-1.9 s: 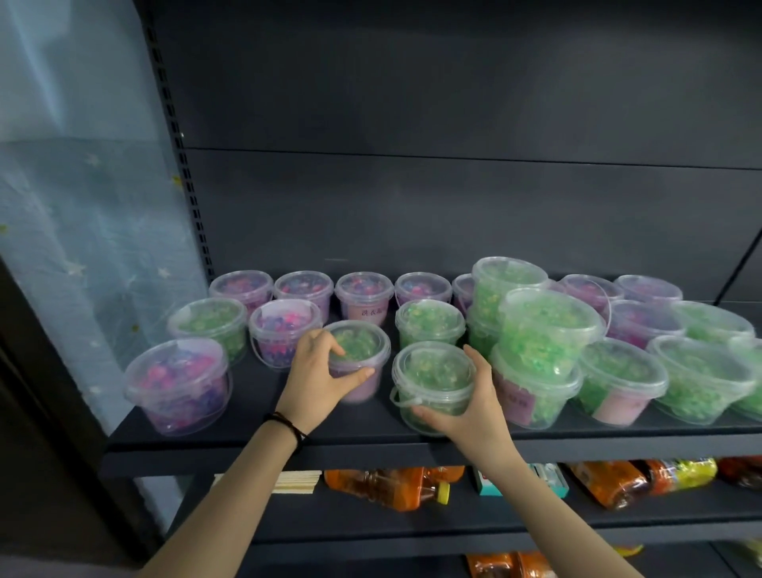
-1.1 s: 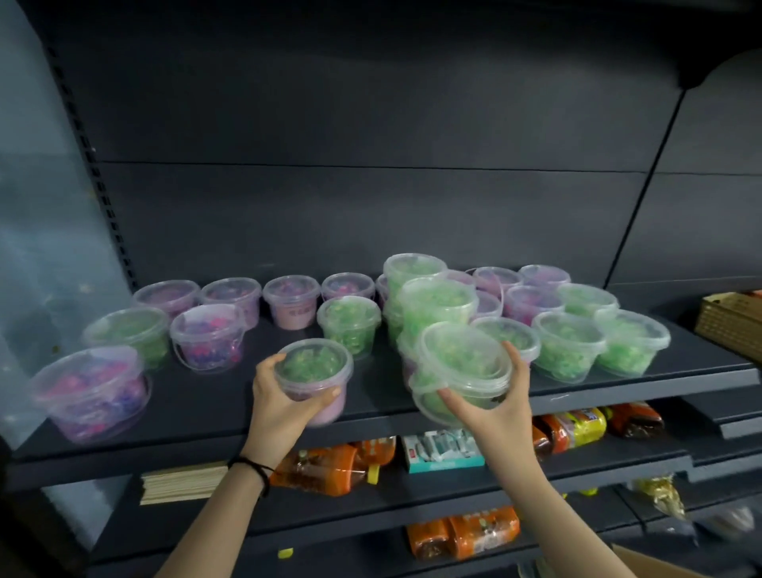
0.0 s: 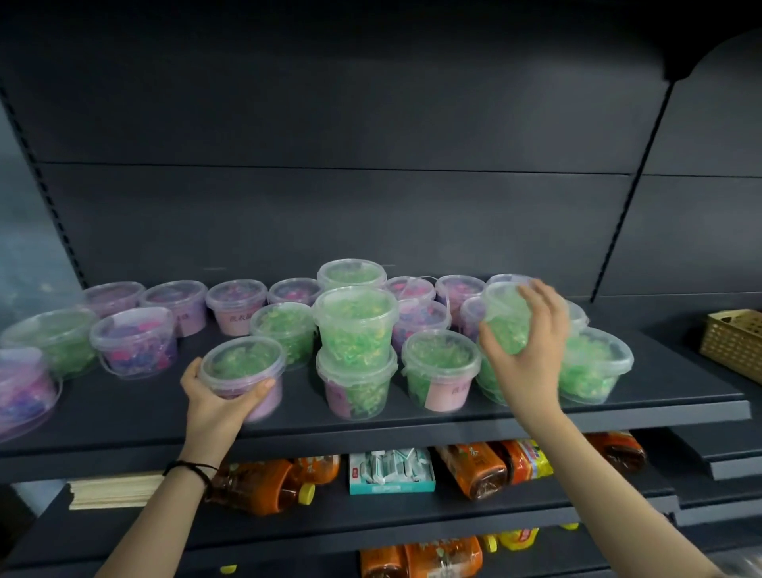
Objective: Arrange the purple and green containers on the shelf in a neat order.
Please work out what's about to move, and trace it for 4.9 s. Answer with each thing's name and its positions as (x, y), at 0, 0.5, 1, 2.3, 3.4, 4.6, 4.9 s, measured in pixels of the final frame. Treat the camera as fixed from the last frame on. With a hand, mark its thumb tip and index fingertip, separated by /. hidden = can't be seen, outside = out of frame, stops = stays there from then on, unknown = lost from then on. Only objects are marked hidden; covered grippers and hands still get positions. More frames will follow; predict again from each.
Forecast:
clear tub of green pods: (514, 319) (533, 318) stops
clear tub of purple pods: (420, 321) (413, 319) (416, 290) (155, 352) (199, 334) (216, 337) (213, 333)
left hand: (269, 385)/(206, 355) (270, 386)/(205, 356) (271, 386)/(203, 356) (171, 368)/(127, 326) (197, 346)/(183, 339) (214, 332)/(208, 325) (140, 344)/(129, 328)
right hand: (482, 322)/(517, 288) (392, 320)/(436, 292) (397, 284)/(439, 261) (201, 383)/(222, 348) (235, 387)/(246, 348) (233, 387)/(244, 348) (223, 387)/(234, 350)

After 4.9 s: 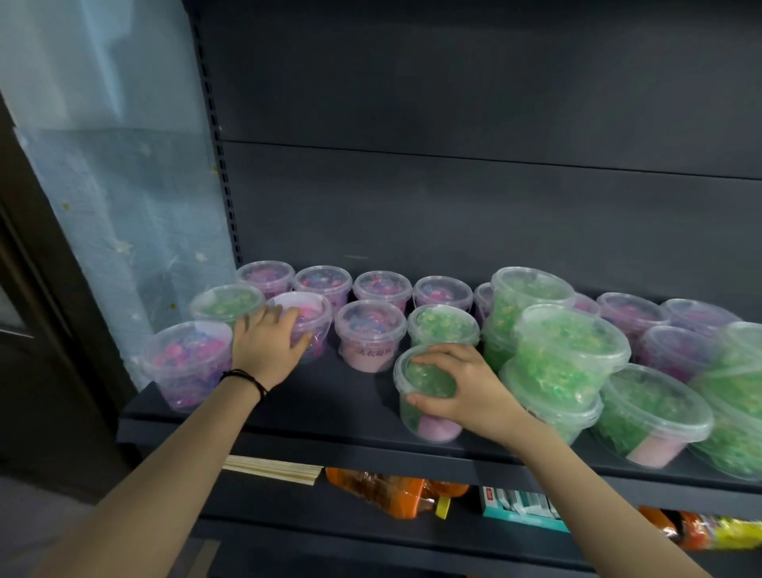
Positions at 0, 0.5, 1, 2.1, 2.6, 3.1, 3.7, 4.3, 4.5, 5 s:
clear tub of green pods with pink label: (430, 391) (429, 391) (430, 391) (451, 390) (447, 390) (452, 391) (454, 392) (447, 393) stops
clear tub of purple pods: (301, 324) (300, 340) (304, 325) stops
clear tub of purple pods: (585, 305) (585, 305) (585, 305) (585, 305) (565, 313) (568, 321) (590, 228) (328, 371) (310, 383) (334, 381)
left hand: (306, 333)/(294, 315) (290, 359)/(309, 330) (311, 330)/(323, 305) (485, 399)/(434, 340) (488, 399)/(424, 337) (493, 400)/(432, 334) (496, 391)/(423, 328) (339, 413)/(289, 333) (322, 418)/(279, 353) (313, 407)/(296, 378)
right hand: (408, 399)/(411, 358) (407, 399)/(409, 358) (408, 398)/(410, 356) (651, 307)/(659, 294) (543, 306)/(585, 289) (543, 315)/(584, 302) (579, 229)/(621, 200) (315, 399)/(337, 326) (306, 412)/(318, 359) (336, 388)/(331, 357)

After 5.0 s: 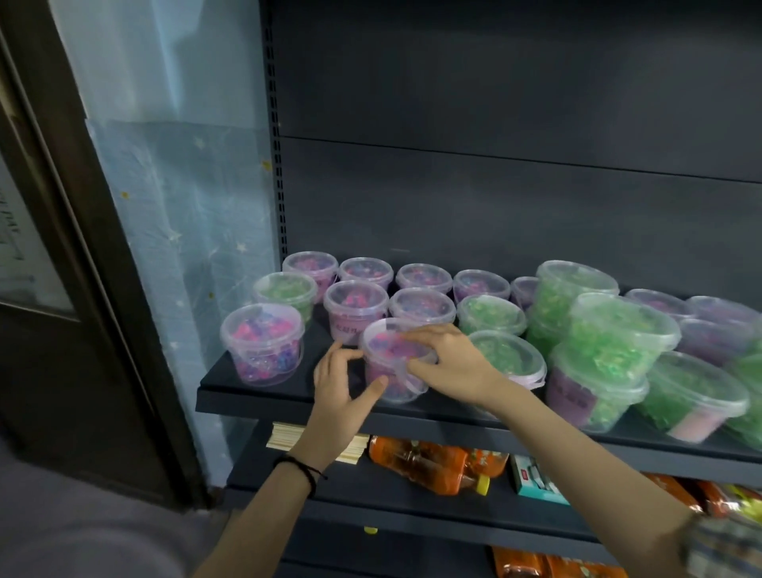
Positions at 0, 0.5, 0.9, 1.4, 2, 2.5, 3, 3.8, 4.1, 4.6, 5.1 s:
clear tub of green pods with pink label: (506, 367) (506, 367) (506, 367) (506, 367) (522, 374) (533, 376) (537, 373) (542, 370) (545, 373) (551, 378) (537, 369)
clear tub of purple pods: (396, 359) (407, 361) (421, 362) (414, 360) stops
clear tub of green pods with pink label: (693, 397) (693, 397) (693, 397) (673, 383) (590, 302) stops
clear tub of green pods: (619, 338) (619, 338) (619, 338) (619, 338) (619, 337) (713, 344) (653, 304) (661, 293) stops
clear tub of green pods with pink label: (594, 398) (594, 398) (594, 398) (594, 398) (583, 395) (658, 400) (609, 351) (613, 342) stops
clear tub of green pods with pink label: (574, 286) (574, 286) (574, 286) (574, 286) (574, 286) (574, 286) (574, 286) (571, 295) (626, 324) (686, 343) (696, 342)
clear tub of green pods: (542, 333) (542, 333) (542, 333) (542, 333) (542, 333) (542, 333) (542, 333) (554, 348) (610, 384) (674, 404) (688, 393)
left hand: (385, 379)/(369, 353) (401, 376)/(382, 355) (442, 382)/(412, 357) (513, 386)/(482, 346) (530, 389)/(505, 354) (559, 380)/(520, 347) (554, 377)/(520, 351) (550, 376)/(518, 352) (554, 377)/(519, 350) (550, 378)/(519, 347) (519, 382)/(500, 339)
right hand: (406, 363)/(397, 336) (418, 369)/(409, 345) (508, 372)/(502, 355) (636, 391)/(679, 374) (590, 399)/(620, 352) (656, 392)/(707, 366) (610, 342)/(663, 319) (541, 328)/(592, 312) (598, 369)/(654, 344) (662, 401)/(727, 379) (509, 376)/(513, 348)

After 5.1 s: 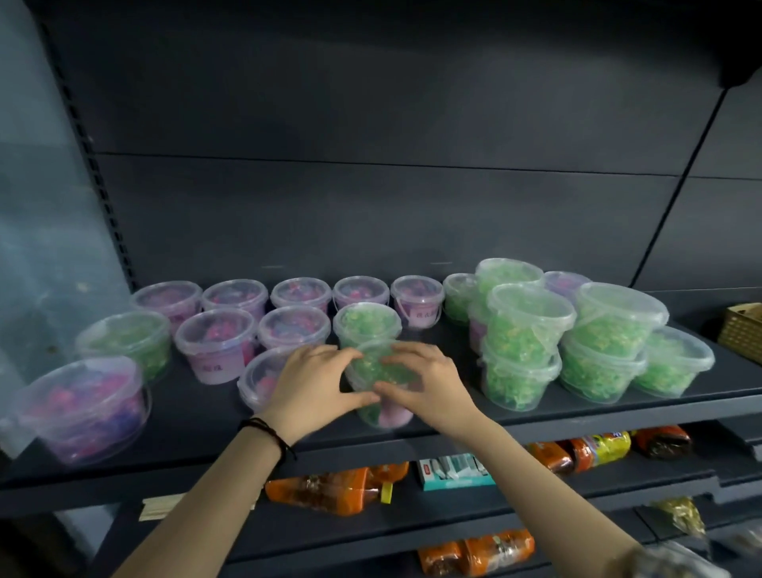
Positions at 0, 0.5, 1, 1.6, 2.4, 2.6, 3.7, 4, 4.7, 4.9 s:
clear tub of green pods with pink label: (383, 381) (433, 340) (408, 304) stops
clear tub of purple pods: (274, 381) (274, 381) (274, 381) (274, 381) (274, 381) (287, 391) (295, 390) (286, 391) stops
clear tub of green pods: (367, 325) (376, 330) (368, 344) (366, 342) (441, 369) (441, 369) (441, 369) (439, 372) (425, 340) (424, 338)
clear tub of purple pods: (417, 300) (417, 300) (410, 289) (409, 281) (373, 306) (357, 330) stops
left hand: (382, 392)/(365, 349) (381, 356)/(375, 315) (364, 354)/(361, 338) (360, 351)/(361, 336) (407, 381)/(405, 325) (321, 381)/(306, 340) (314, 401)/(307, 344) (306, 400)/(299, 349) (305, 406)/(296, 351) (299, 405)/(297, 351)
right hand: (373, 387)/(378, 357) (428, 350)/(436, 335) (393, 285)/(420, 271) (387, 281)/(420, 266) (350, 291)/(376, 274) (330, 319)/(359, 300) (376, 334)/(384, 315) (411, 361)/(419, 335) (406, 337)/(413, 312) (411, 334)/(434, 326)

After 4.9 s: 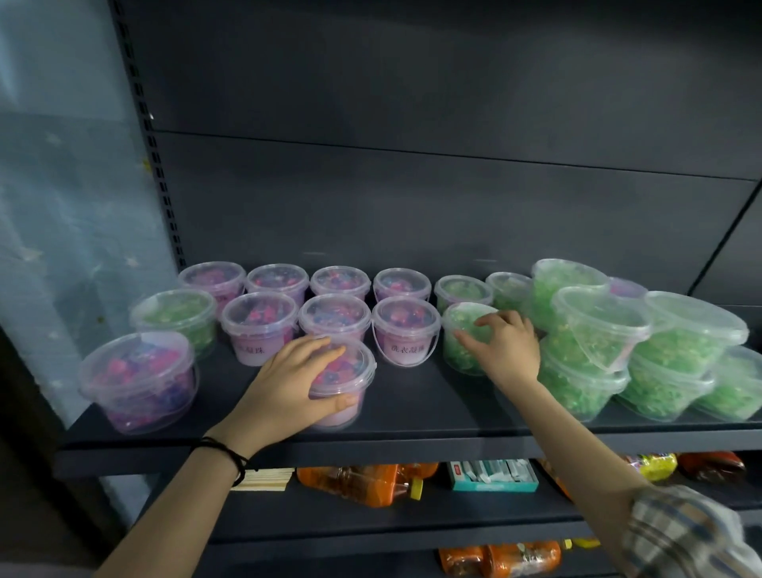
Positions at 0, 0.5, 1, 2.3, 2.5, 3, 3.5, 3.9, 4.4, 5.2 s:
clear tub of green pods: (688, 334) (688, 334) (688, 334) (688, 334) (688, 334) (688, 334) (688, 334) (688, 334) (688, 334) outside
clear tub of green pods: (470, 337) (479, 320) stops
clear tub of green pods with pink label: (175, 319) (175, 319) (183, 316) (480, 364) (483, 371) (480, 381) (481, 375) (470, 372) (492, 373) (514, 380)
left hand: (350, 395)/(345, 341) (351, 398)/(341, 335) (211, 320)/(166, 287) (469, 366)/(462, 345) (489, 369)/(471, 352) (479, 361)/(470, 344) (428, 415)/(404, 384) (426, 405)/(404, 376) (517, 389)/(495, 368) (668, 375)/(578, 332)
right hand: (457, 331)/(479, 325) (412, 317)/(422, 307) (300, 364)/(296, 349) (462, 394)/(504, 332) (466, 409)/(507, 341) (500, 404)/(497, 361) (488, 407)/(495, 368) (474, 391)/(478, 364) (676, 373)/(707, 346) outside

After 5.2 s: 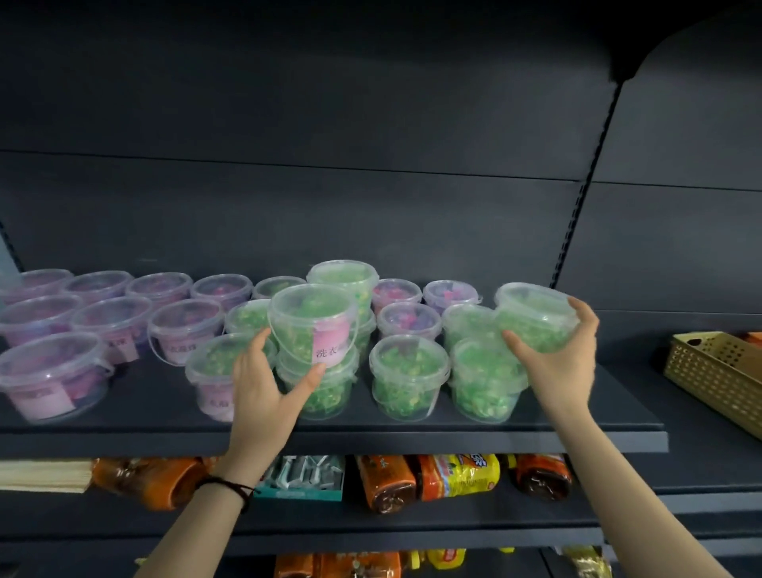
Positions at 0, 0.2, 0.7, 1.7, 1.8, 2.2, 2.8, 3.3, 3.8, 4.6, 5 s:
clear tub of green pods: (535, 319) (567, 337) (545, 356) (550, 351) stops
clear tub of green pods with pink label: (313, 323) (313, 324) (309, 323) (316, 322) (319, 321) (322, 323) (324, 322) (324, 322) (324, 322) (324, 322) (330, 318)
clear tub of purple pods: (408, 321) (408, 321) (408, 321) (408, 307) (412, 301) (404, 319) (150, 381) (136, 392) (145, 374) stops
left hand: (323, 366)/(273, 326) (337, 362)/(265, 313) (339, 355)/(271, 306) (348, 354)/(273, 300) (349, 355)/(277, 298) (343, 357)/(277, 292) (139, 433)/(102, 352) (119, 427)/(86, 372) (124, 399)/(113, 351) (272, 368)/(254, 297) (334, 341)/(297, 282)
right hand: (505, 329)/(569, 298) (543, 340)/(606, 322) (536, 366)/(574, 328) (392, 304)/(414, 274) (400, 295)/(418, 267) (395, 306)/(392, 275) (70, 401)/(140, 342) (81, 405)/(141, 364) (200, 388)/(212, 353) (294, 336)/(310, 303) (404, 306)/(423, 285)

